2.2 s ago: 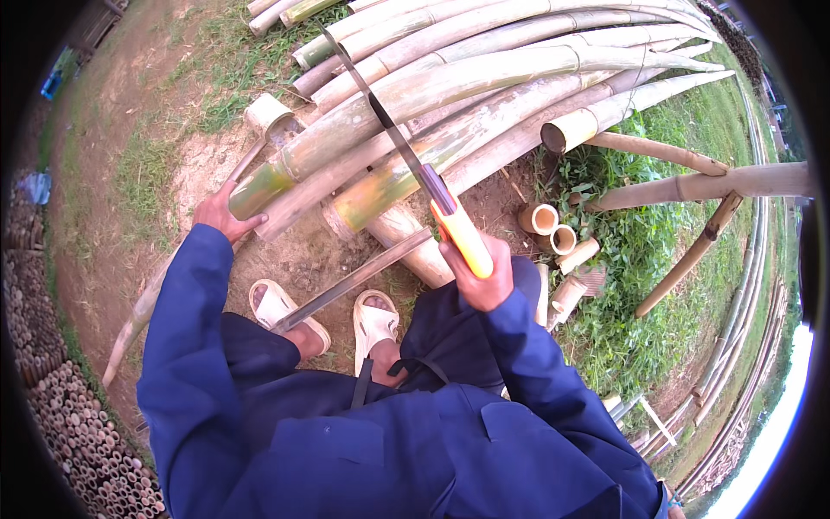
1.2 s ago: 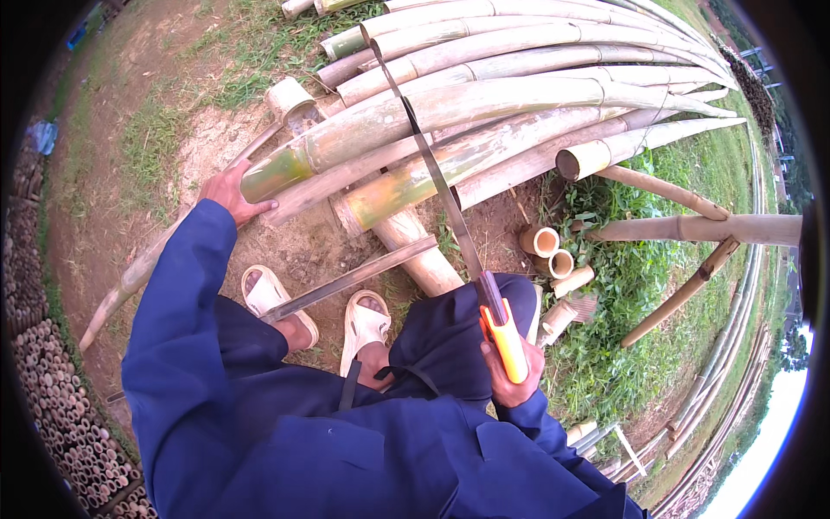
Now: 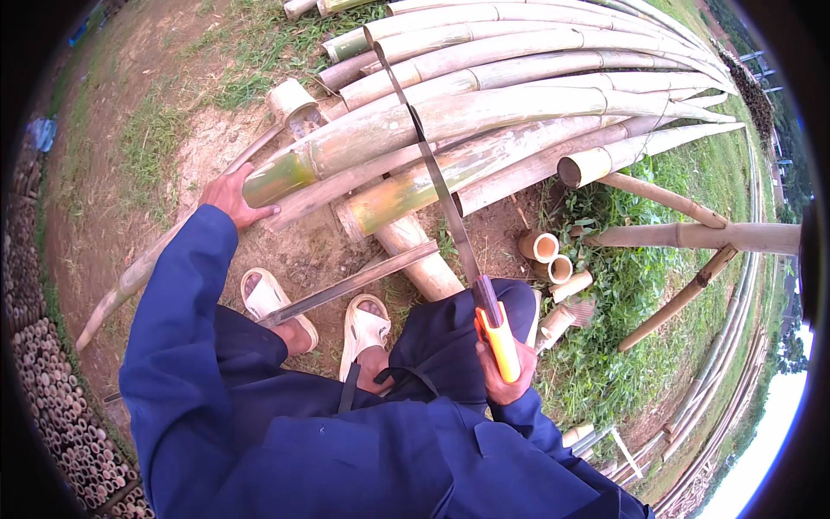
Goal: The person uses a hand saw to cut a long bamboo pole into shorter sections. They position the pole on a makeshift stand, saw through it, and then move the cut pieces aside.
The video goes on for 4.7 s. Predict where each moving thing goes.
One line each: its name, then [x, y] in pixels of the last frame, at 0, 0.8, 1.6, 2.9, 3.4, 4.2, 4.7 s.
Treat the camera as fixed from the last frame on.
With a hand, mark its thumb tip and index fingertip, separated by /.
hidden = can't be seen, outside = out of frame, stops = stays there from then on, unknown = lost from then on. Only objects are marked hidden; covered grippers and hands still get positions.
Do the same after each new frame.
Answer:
hand saw with orange handle: [466, 247] [432, 147] [481, 230] [629, 294] [598, 341] [532, 293] [561, 293]
long thick green-grey bamboo pole: [577, 101] [577, 101] [577, 101] [577, 101] [616, 118] [640, 116] [606, 107]
green-brown bamboo section: [266, 183] [269, 181] [263, 165] [232, 122] [225, 137] stops
left hand: [274, 210]/[253, 169] [278, 212]/[256, 172] [275, 191]/[251, 151] [295, 122]/[276, 123] [471, 145]/[457, 95] [478, 148]/[459, 96] [470, 140]/[460, 97]
right hand: [475, 329]/[480, 310] [446, 227]/[451, 224] [495, 331]/[500, 315] [596, 372]/[592, 373] [554, 406]/[563, 397] [483, 343]/[486, 336] [530, 323]/[540, 311]

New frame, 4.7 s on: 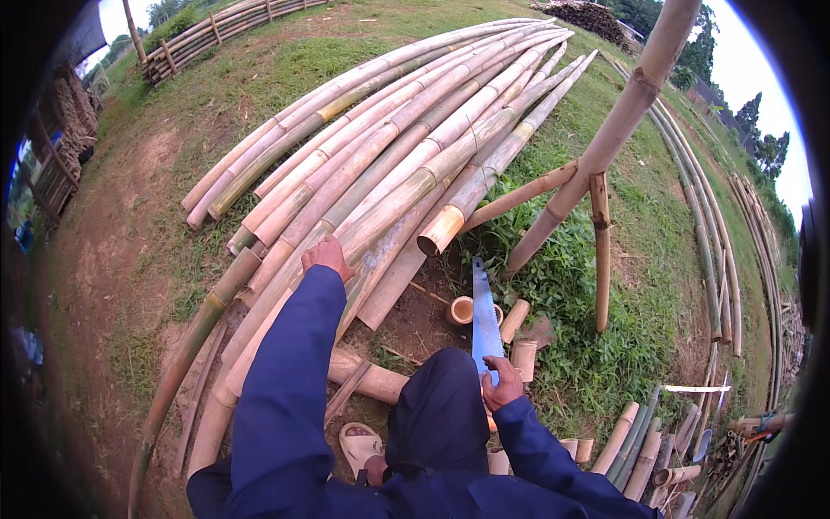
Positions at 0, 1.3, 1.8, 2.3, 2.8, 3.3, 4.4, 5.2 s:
hand saw with orange handle: [488, 337] [472, 346] stops
long thick green-grey bamboo pole: [434, 171] [365, 240] [374, 254] [404, 234] [389, 251] [317, 290] [306, 348] [292, 357]
left hand: [350, 273]/[327, 245] [168, 489]/[148, 460] [167, 489]/[148, 453] [312, 305]/[295, 291] [372, 294]/[351, 271] [235, 419]/[213, 387] [201, 518]/[167, 478] [348, 326]/[317, 300]
right hand: [482, 376]/[484, 361] [435, 397]/[438, 374] [430, 396]/[433, 372] [430, 393]/[435, 369] [433, 389]/[438, 368] [441, 392]/[444, 370] [398, 399]/[392, 378] [435, 378]/[433, 361]

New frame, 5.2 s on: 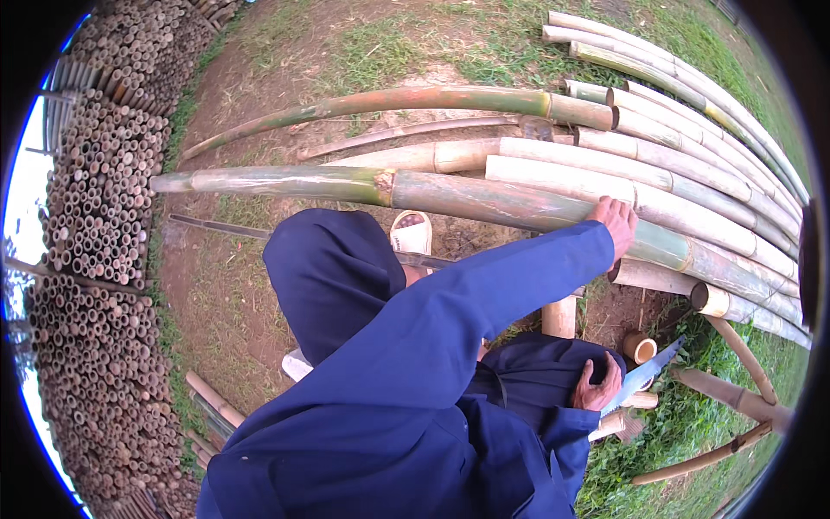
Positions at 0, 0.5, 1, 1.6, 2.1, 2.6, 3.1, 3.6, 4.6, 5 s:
long thick green-grey bamboo pole: [545, 211] [533, 209] [532, 204] [485, 204] [600, 242] stops
thin split bamboo strip: [409, 258] [409, 258] [409, 258] [423, 262] [402, 252] [366, 197] [348, 162] [372, 171] [408, 173] [463, 174]
left hand: [607, 252]/[615, 207] [613, 236]/[615, 209] [466, 218]/[486, 174] [422, 213]/[431, 170] [256, 211]/[248, 214] [265, 208]/[274, 205] [259, 181]/[271, 174] [359, 189]/[367, 184] [334, 178]/[335, 176] [504, 210]/[486, 163]
right hand: [591, 359]/[607, 348] [595, 354]/[611, 343] [587, 355]/[606, 342] [525, 291]/[532, 265] [540, 277]/[540, 269] [555, 213]/[548, 208] [640, 248]/[657, 216] [700, 278]/[717, 254] [648, 244]/[661, 216] [625, 227]/[632, 204]

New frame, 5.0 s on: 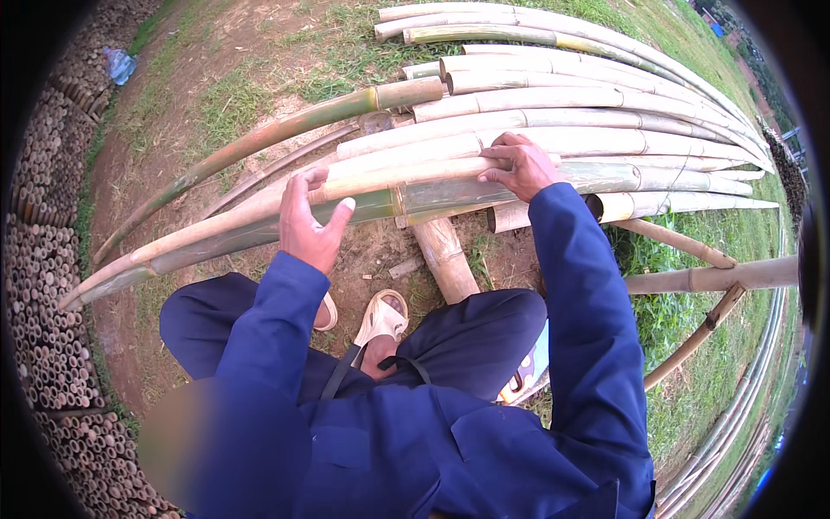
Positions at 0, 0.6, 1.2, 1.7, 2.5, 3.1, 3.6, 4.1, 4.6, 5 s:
hand saw with orange handle: [536, 357] [536, 357] [553, 335] [581, 366] [598, 217] [582, 231] [583, 248] [583, 242] [584, 260] [576, 210]
thin split bamboo strip: [324, 188] [340, 196] [362, 198] [349, 200] [356, 190] [352, 203] stops
left hand: [344, 206]/[316, 171] [364, 231]/[355, 175] [358, 234]/[361, 187] [358, 234]/[360, 185] [347, 223]/[356, 177] [343, 233]/[352, 185] stops
right hand: [483, 178]/[485, 155] [517, 186]/[527, 158] [491, 382]/[502, 368] [538, 402]/[544, 402] [574, 284]/[580, 271] [557, 303]/[562, 287] [568, 324]/[571, 313] [573, 322]/[575, 311] [574, 335]/[575, 326] [563, 295]/[565, 289]

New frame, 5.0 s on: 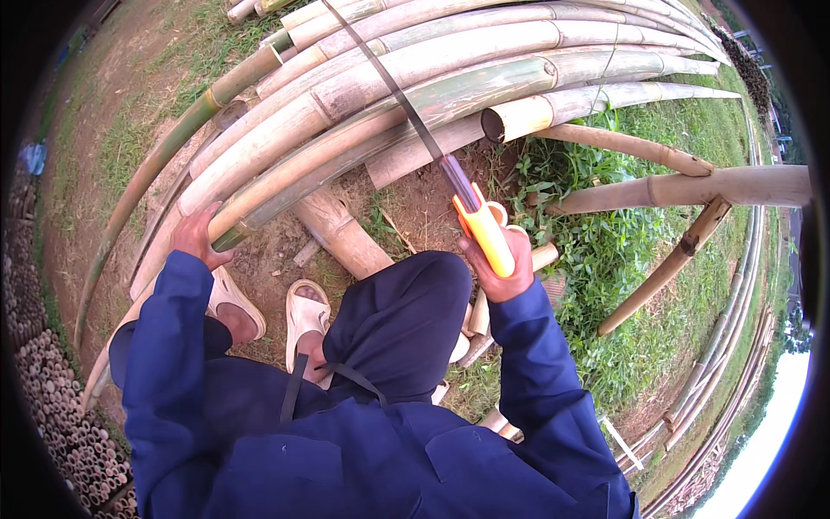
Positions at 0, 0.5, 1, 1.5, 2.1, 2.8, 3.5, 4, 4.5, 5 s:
hand saw with orange handle: [434, 149] [436, 152] [432, 139] [439, 136] [441, 134] [445, 135] [445, 134] [368, 168] [256, 240] [278, 240]
long thick green-grey bamboo pole: [318, 175] [318, 175] [318, 175] [318, 175] [318, 175] [318, 175] [353, 134] [292, 169] [237, 212] [246, 223]
thin split bamboo strip: [220, 223] [220, 219] [219, 220] [202, 193] [194, 189] [176, 188] [175, 205] stops
left hand: [227, 250]/[218, 201] [228, 251]/[219, 202] [233, 246]/[219, 198] [207, 211]/[198, 196] [319, 187]/[310, 149] [256, 125]/[254, 119] [356, 172]/[337, 129] [287, 209]/[273, 165] [228, 248]/[212, 208] [244, 250]/[226, 219]
right hand: [469, 252]/[472, 242] [469, 246]/[471, 235] [458, 221]/[458, 209] [461, 218]/[465, 222] [463, 220]/[464, 204] [466, 223]/[469, 211] [464, 224]/[471, 222] [403, 262]/[401, 249] [290, 321]/[290, 311] [312, 328]/[313, 310]

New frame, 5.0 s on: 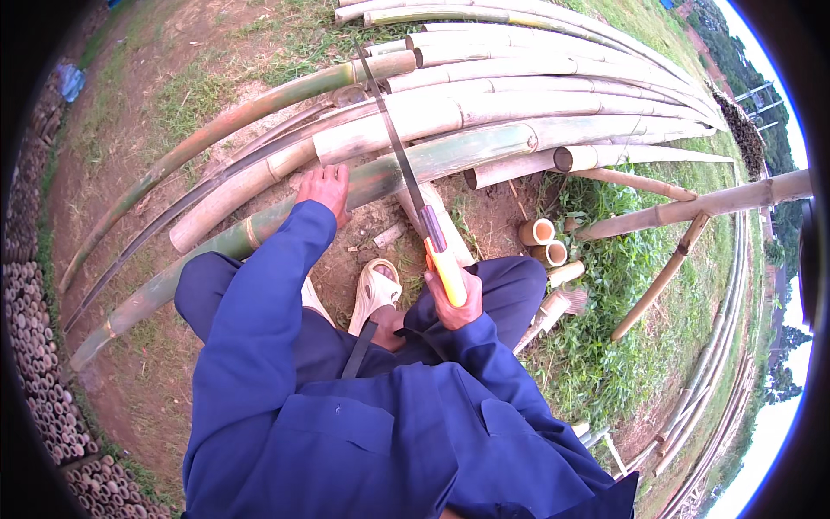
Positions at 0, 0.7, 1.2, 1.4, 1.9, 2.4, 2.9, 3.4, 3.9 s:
hand saw with orange handle: [416, 195] [410, 176] [414, 187] [438, 251] [433, 230] [420, 191] [416, 188] [427, 207] [425, 213]
long thick green-grey bamboo pole: [383, 175] [385, 157] [385, 151] [382, 160] [381, 163] stops
left hand: [343, 211]/[339, 175] [338, 198]/[333, 161] [334, 195]/[330, 155] [336, 202]/[333, 163] [340, 208]/[336, 167] [343, 210]/[336, 172] [341, 214]/[331, 173] stops
right hand: [428, 277]/[431, 262] [425, 259]/[428, 250] [431, 274]/[433, 266] [448, 314]/[449, 302] [448, 307]/[451, 293] [442, 282]/[443, 271] [438, 272]/[439, 256] [449, 297]/[453, 291] [444, 292]/[446, 278]

